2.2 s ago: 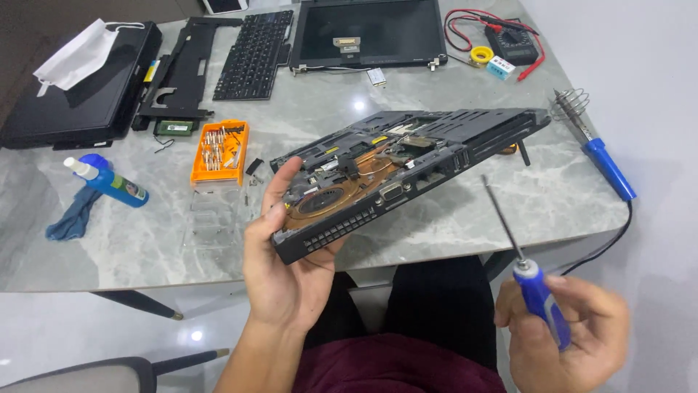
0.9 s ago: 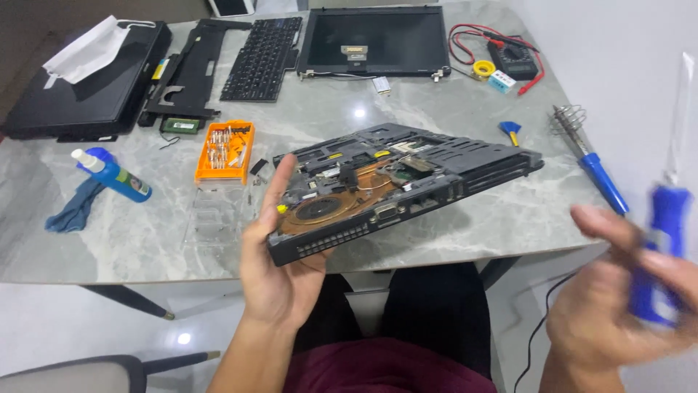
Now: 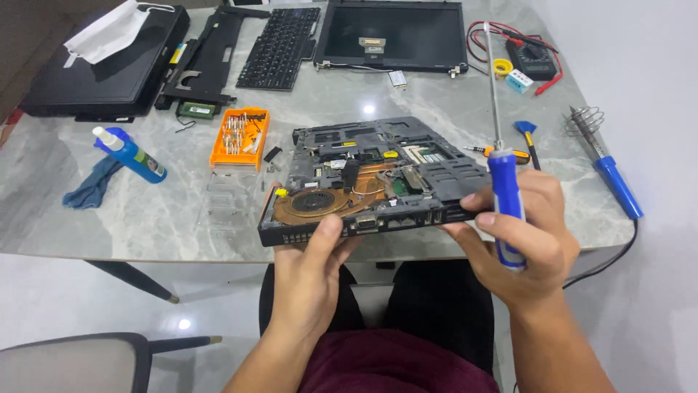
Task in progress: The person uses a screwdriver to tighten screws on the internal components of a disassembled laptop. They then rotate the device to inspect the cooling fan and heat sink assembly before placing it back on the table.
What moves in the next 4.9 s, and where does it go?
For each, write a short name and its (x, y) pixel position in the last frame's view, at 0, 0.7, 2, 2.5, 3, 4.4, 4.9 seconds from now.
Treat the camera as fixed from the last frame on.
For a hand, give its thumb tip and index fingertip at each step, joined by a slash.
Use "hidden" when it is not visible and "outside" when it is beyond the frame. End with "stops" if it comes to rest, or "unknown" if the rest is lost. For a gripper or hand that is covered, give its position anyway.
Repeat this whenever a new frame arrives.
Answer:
open laptop chassis with copper heat sink: (369, 180) (370, 188) (355, 198) (346, 200) (348, 200) stops
blue-handled screwdriver: (503, 166) (495, 183) (406, 187) (372, 216) (391, 215) (449, 189) (459, 187)
left hand: (332, 222)/(282, 179) (344, 239)/(288, 192) (391, 266)/(374, 224) (389, 269)/(370, 226) (390, 268)/(384, 232) (372, 249)/(365, 220) (374, 251)/(360, 212)
right hand: (447, 216)/(488, 224) (447, 233)/(484, 242) (428, 262)/(407, 210) (447, 266)/(394, 247) (446, 265)/(401, 242) (424, 247)/(458, 240) (447, 257)/(462, 212)

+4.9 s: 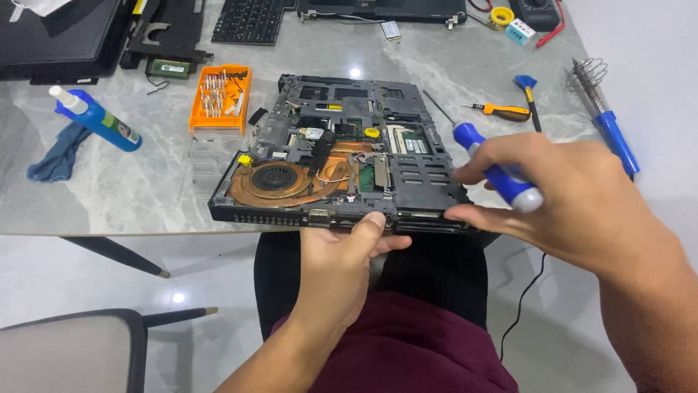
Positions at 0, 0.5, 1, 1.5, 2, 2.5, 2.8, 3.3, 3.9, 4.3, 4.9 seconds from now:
open laptop chassis with copper heat sink: (349, 153) (344, 152) (348, 151) (349, 161) (349, 154) (349, 160) (344, 157) (330, 152) (325, 154) (333, 156) (314, 158)
blue-handled screwdriver: (471, 140) (477, 122) (498, 126) (469, 185) (433, 190) (414, 201) (417, 201) (380, 196) (370, 204) (397, 207) (334, 224)
left hand: (379, 213)/(362, 172) (375, 209)/(358, 168) (385, 214)/(367, 184) (384, 252)/(374, 216) (367, 254)/(368, 240) (359, 267)/(360, 247) (268, 267)/(254, 230) (273, 254)/(260, 195) (273, 253)/(264, 195) (278, 254)/(263, 195) (277, 257)/(258, 196)
right hand: (456, 217)/(474, 167) (456, 193)/(469, 178) (461, 201)/(486, 185) (438, 247)/(473, 228) (425, 250)/(437, 217) (411, 259)/(419, 223) (420, 264)/(426, 230) (386, 255)/(375, 216) (371, 247)/(367, 231) (391, 268)/(402, 245) (329, 279)/(341, 261)

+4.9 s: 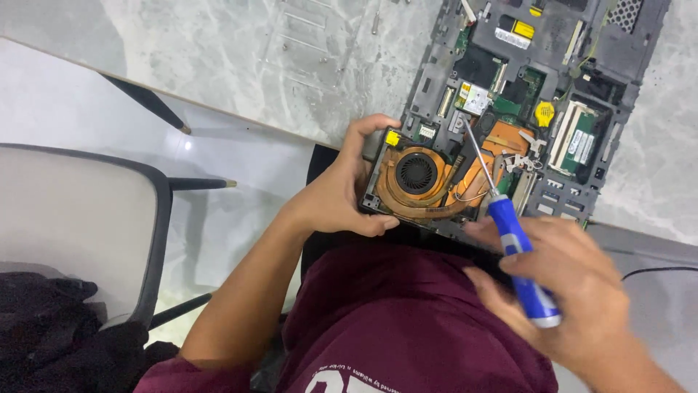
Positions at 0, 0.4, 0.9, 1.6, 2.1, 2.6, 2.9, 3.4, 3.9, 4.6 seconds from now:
open laptop chassis with copper heat sink: (521, 104) (514, 108) (512, 123) (520, 126) (515, 131) (512, 131) (509, 133) (507, 132) (510, 130) (513, 131)
blue-handled screwdriver: (503, 213) (504, 222) (494, 316) (498, 300) (471, 306) (455, 308) stops
right hand: (466, 280)/(503, 272) (511, 292)/(520, 257) outside/(527, 343) (503, 331)/(507, 299) (474, 319)/(448, 317) (458, 309)/(447, 335) stops

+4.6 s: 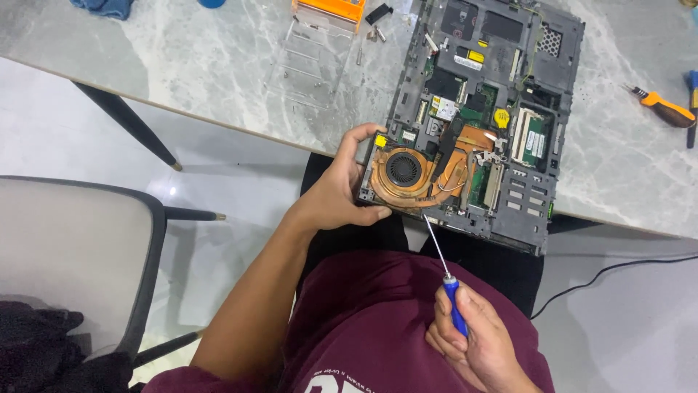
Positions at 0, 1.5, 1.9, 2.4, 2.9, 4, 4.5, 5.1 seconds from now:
open laptop chassis with copper heat sink: (480, 118) (480, 122) (479, 127) (478, 129) (453, 129) (418, 138) stops
blue-handled screwdriver: (452, 288) (491, 318) (434, 226) (442, 227) (447, 215) (431, 246) (429, 242) (440, 247)
left hand: (391, 213)/(385, 131) (394, 208)/(389, 143) (396, 211)/(388, 144) (392, 217)/(391, 143) (386, 219)/(376, 151) (374, 228)/(354, 165) (370, 218)/(345, 154) (374, 220)/(343, 158)
right hand: (456, 288)/(446, 313) (440, 317)/(466, 318) (409, 228)/(424, 226) (413, 222)/(426, 229) (410, 219)/(439, 226) (398, 230)/(424, 241) (399, 220)/(417, 238) (433, 254)/(436, 251)

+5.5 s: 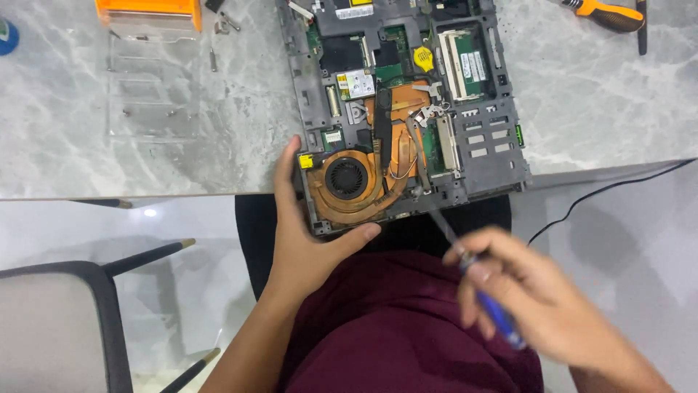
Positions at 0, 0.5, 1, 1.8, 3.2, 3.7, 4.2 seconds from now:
open laptop chassis with copper heat sink: (399, 83) (397, 87) (401, 88) (403, 87) (406, 80) (402, 73) (403, 67)
blue-handled screwdriver: (474, 273) (433, 303) (492, 288) (507, 272) (551, 172) (580, 86) (583, 93)
left hand: (374, 226)/(295, 140) (374, 230)/(301, 147) (376, 231)/(304, 148) (376, 232)/(308, 148) (345, 239)/(279, 179) (359, 245)/(293, 146) (362, 240)/(286, 143)
right hand: (474, 272)/(448, 267) (435, 296)/(414, 298) (496, 283)/(475, 281) (511, 262)/(481, 269) (525, 179)/(522, 143) (540, 95)/(565, 50) (363, 160)/(378, 82)

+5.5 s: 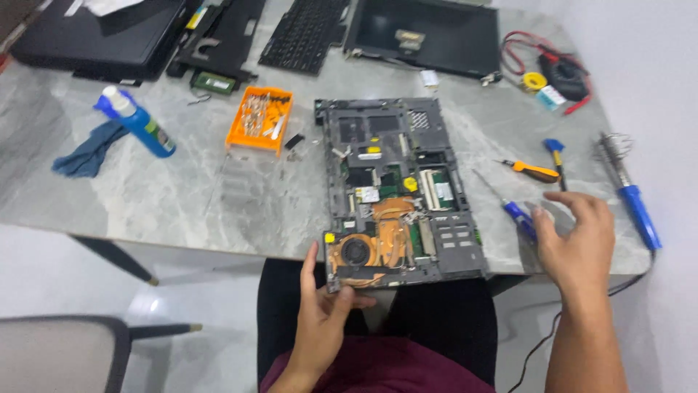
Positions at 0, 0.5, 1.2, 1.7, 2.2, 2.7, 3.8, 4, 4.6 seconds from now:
open laptop chassis with copper heat sink: (395, 191) (383, 186) (377, 169) (387, 169) stops
small brush with blue bristles: (558, 164) (558, 164) (572, 140) (335, 175) (329, 179) (329, 176) (378, 171) (377, 157) (438, 140)
left hand: (348, 287)/(313, 246) (316, 261)/(295, 219) (290, 201)/(285, 186) (301, 210)/(300, 191) (301, 209)/(299, 191) (308, 213)/(298, 190) (314, 216)/(302, 190) stops
right hand: (539, 211)/(545, 196) (524, 217)/(530, 203) (585, 164)/(589, 164) (363, 168)/(348, 166) (356, 175)/(338, 184) (358, 160)/(337, 167) (405, 151)/(389, 152) (405, 149)/(394, 143) (472, 137)/(459, 122)

